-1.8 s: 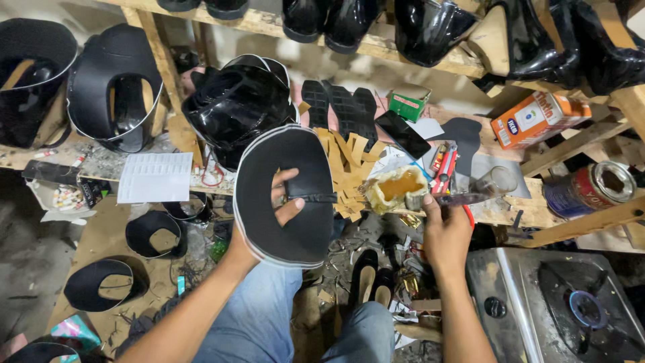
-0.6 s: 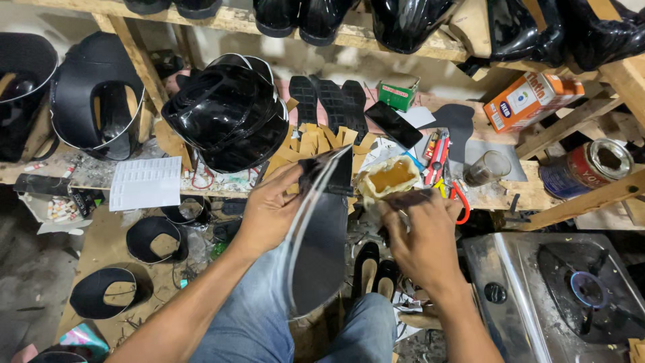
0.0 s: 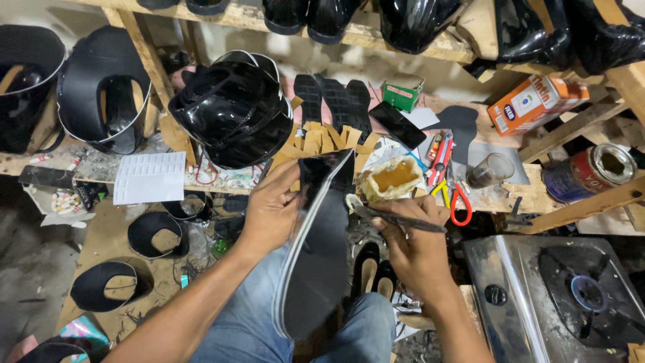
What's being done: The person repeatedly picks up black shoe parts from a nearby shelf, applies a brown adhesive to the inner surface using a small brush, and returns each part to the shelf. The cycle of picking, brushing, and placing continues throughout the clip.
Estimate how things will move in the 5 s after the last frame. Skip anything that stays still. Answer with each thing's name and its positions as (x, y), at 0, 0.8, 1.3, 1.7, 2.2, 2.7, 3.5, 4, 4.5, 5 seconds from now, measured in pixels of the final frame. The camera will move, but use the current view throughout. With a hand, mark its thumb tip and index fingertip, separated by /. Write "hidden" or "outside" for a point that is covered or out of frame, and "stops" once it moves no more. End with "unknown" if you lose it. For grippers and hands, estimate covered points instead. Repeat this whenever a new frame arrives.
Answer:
black shoe upper with white edge: (315, 240) (315, 237) (329, 222) (300, 228) (310, 218) (342, 216) (325, 198) (307, 187) (302, 193) (294, 188)
small glue brush: (396, 217) (413, 212) (416, 183) (426, 172) (433, 173) (420, 191) (433, 211) (416, 229) (413, 192) (425, 169)
left hand: (310, 191)/(311, 158) (293, 172)/(290, 149) (324, 195)/(330, 194) (305, 223)/(296, 190) (314, 211)/(309, 176) (348, 214)/(351, 172) (337, 193)/(324, 147) (320, 175)/(300, 134) (334, 204)/(338, 212) (326, 201)/(334, 198)
right hand: (374, 222)/(376, 207) (400, 210)/(391, 203) (372, 211)/(411, 163) (416, 173)/(425, 180) (414, 188)/(423, 191) (410, 189)/(407, 169) (415, 217)/(414, 205) (400, 229)/(396, 215) (395, 199)/(404, 179) (414, 182)/(423, 185)

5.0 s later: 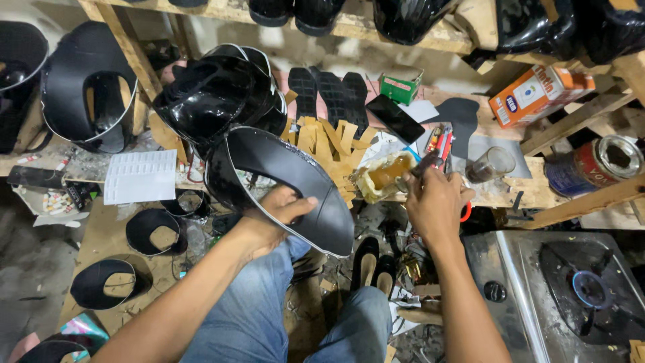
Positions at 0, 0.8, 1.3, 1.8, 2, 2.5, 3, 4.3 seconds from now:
black shoe upper with white edge: (282, 190) (305, 181) (288, 184) (289, 210) (307, 217) (269, 216) (298, 208) (344, 183)
small glue brush: (420, 167) (439, 193) (425, 197) (421, 179) (405, 180) (427, 161) (432, 164) (432, 183)
left hand: (315, 203)/(324, 199) (341, 191)/(351, 186) (319, 173)/(327, 169) (317, 163)/(327, 177) (309, 163)/(306, 146) (317, 207)/(315, 210) (317, 199)/(324, 188) (361, 179)/(355, 164)
right hand: (408, 180)/(418, 184) (418, 196)/(416, 183) (406, 202)/(406, 193) (395, 185)/(399, 181) (383, 186)/(391, 164) (409, 167)/(414, 171) (410, 172)/(407, 178) (418, 185)/(423, 182)

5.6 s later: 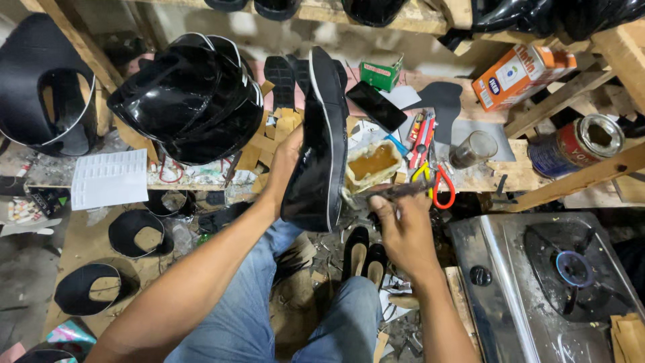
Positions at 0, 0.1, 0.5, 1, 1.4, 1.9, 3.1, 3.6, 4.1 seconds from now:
black shoe upper with white edge: (319, 146) (320, 151) (314, 149) (305, 178) (298, 166) (324, 146) outside outside outside
small glue brush: (391, 193) (402, 188) (368, 226) (420, 168) (390, 197) (394, 208) hidden hidden hidden
left hand: (334, 149)/(332, 141) (332, 143)/(331, 152) (308, 134)/(316, 118) (328, 188)/(341, 181) (307, 161)/(302, 165) (291, 229)/(292, 184) outside outside outside
right hand: (374, 200)/(375, 192) (385, 192)/(386, 179) (367, 236)/(353, 222) (402, 172)/(400, 163) (359, 210)/(398, 169) (325, 217)/(410, 188) unknown

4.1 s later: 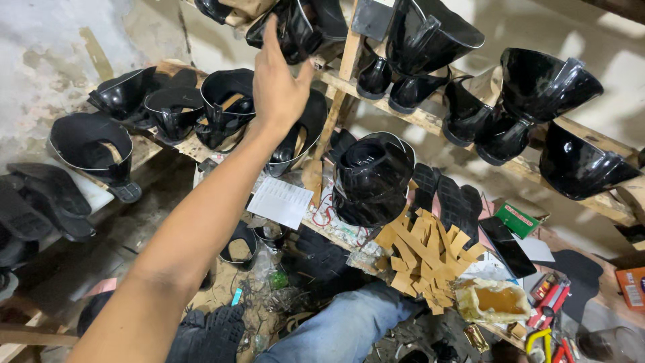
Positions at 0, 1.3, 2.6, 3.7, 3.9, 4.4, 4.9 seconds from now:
black shoe upper with white edge: (304, 25) (320, 53) hidden hidden hidden hidden hidden
black shoe upper with white edge: (373, 173) (369, 171) (397, 310) (445, 290) (460, 269) (461, 309) (435, 302)
small glue brush: hidden (522, 350) (505, 316) (573, 339) (584, 347) (587, 352) (590, 356)
left hand: (312, 61)/(271, 19) (337, 157)/(337, 149) (432, 312)/(434, 290) (475, 292)/(479, 266) (489, 303)/(495, 277) (491, 313)/(505, 288) (485, 297)/(491, 273)
right hand: (521, 349)/(543, 340) (511, 352)/(534, 339) (474, 321)/(527, 294) (558, 337)/(561, 331) (577, 343)/(561, 330) (580, 356)/(579, 330) (570, 354)/(577, 342)

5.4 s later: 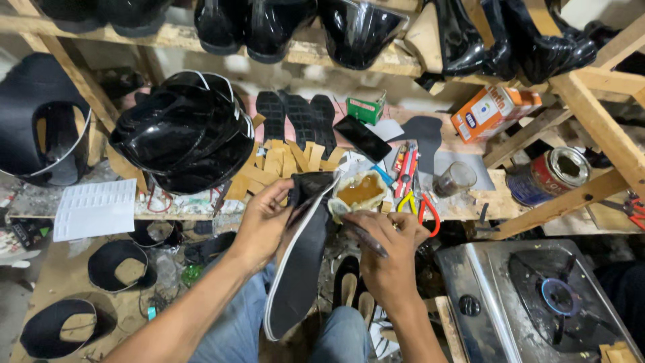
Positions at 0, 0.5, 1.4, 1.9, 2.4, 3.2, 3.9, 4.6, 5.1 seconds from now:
black shoe upper with white edge: (300, 247) (275, 255) (295, 241) (287, 237) (299, 235) (279, 217) (281, 215) (269, 213) (249, 206)
small glue brush: (361, 232) (399, 221) (376, 207) (373, 175) (387, 195) (385, 219) (384, 217) (388, 209) (400, 210)
left hand: (302, 207)/(303, 184) (305, 202)/(293, 167) (310, 198)/(294, 191) (295, 221)/(286, 208) (308, 217)/(307, 213) (284, 198)/(284, 189) (292, 194)/(289, 178) (304, 227)/(310, 227) (295, 209)/(302, 215)
right hand: (360, 234)/(347, 219) (377, 224)/(377, 212) (335, 231)/(370, 192) (363, 183)/(372, 187) (374, 202)/(368, 194) (369, 226)/(364, 218) (370, 223)/(363, 214) (371, 213)/(362, 207) (380, 217)/(375, 210)

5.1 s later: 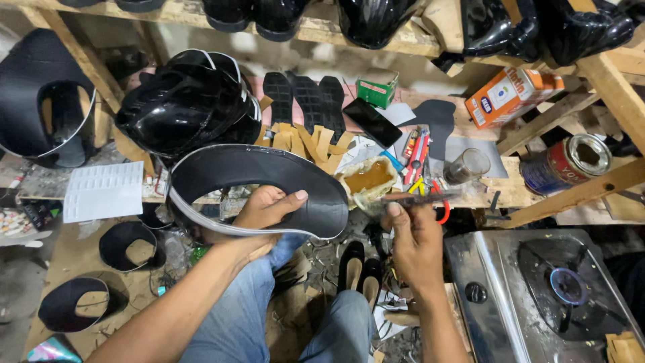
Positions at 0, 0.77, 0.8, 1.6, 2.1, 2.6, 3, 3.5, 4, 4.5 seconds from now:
black shoe upper with white edge: (258, 192) (266, 211) (269, 212) (284, 198) (307, 199) (304, 176) (302, 168) (305, 185) (307, 199) (348, 155)
small glue brush: (413, 199) (379, 166) (385, 167) (404, 199) (408, 203) (409, 206) (378, 226) (396, 209) (415, 192) (422, 225)
left hand: (305, 196)/(312, 201) (296, 196)/(292, 204) (296, 196)/(290, 203) (304, 177)/(301, 182) (326, 203)/(328, 192) (322, 181)/(316, 177) (321, 168)/(309, 176) (321, 188)/(314, 178) (319, 205)/(319, 190) (318, 189)/(321, 168)
right hand: (392, 206)/(388, 198) (370, 177)/(382, 184) (371, 174)/(385, 182) (389, 204)/(380, 200) (390, 197)/(392, 182) (386, 200)/(379, 204) (358, 229)/(357, 218) (375, 215)/(372, 212) (401, 190)/(410, 169) (354, 243)/(433, 199)

